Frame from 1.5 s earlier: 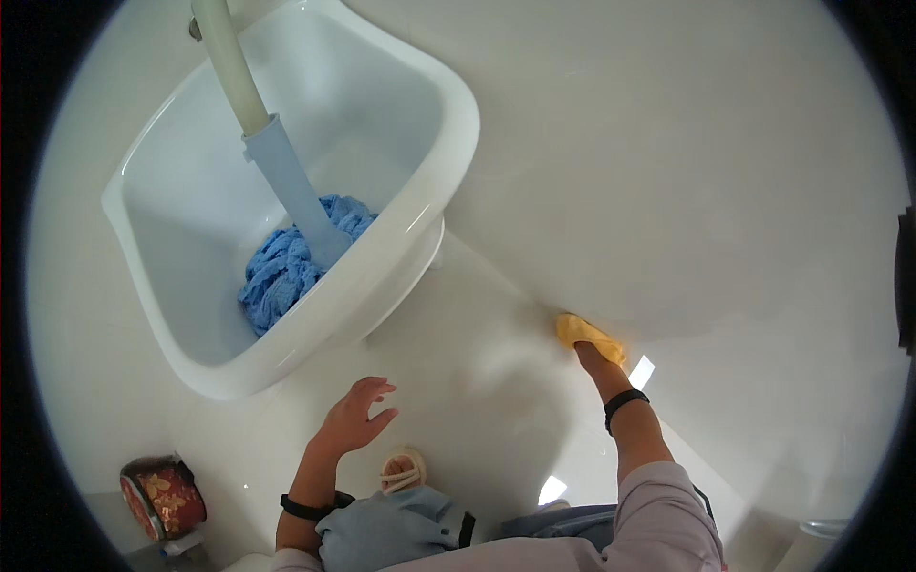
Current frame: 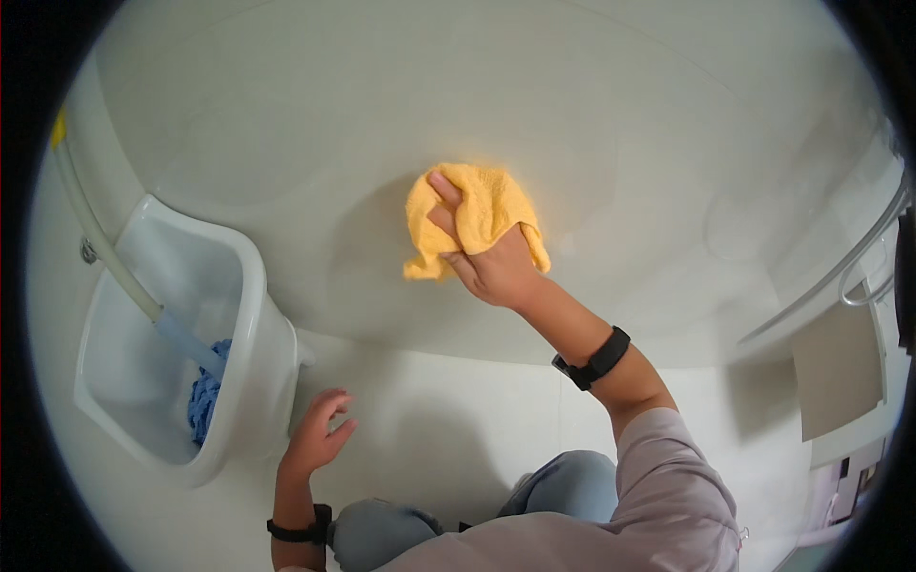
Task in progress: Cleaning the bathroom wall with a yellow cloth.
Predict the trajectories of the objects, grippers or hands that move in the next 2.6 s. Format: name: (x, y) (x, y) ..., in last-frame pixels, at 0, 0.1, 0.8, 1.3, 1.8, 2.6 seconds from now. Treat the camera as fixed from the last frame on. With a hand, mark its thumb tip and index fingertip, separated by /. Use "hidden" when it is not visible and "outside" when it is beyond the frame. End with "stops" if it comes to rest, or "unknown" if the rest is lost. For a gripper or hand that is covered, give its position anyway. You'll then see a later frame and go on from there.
yellow cloth: (477, 212) (477, 236) (534, 283) (580, 400) hidden hidden
left hand: (354, 422)/(349, 397) (361, 413)/(359, 384) (498, 327)/(476, 274) (389, 452)/(403, 426) unknown
right hand: (443, 245)/(425, 199) (462, 257)/(454, 206) (582, 216)/(508, 207) (657, 257)/(582, 277) unknown

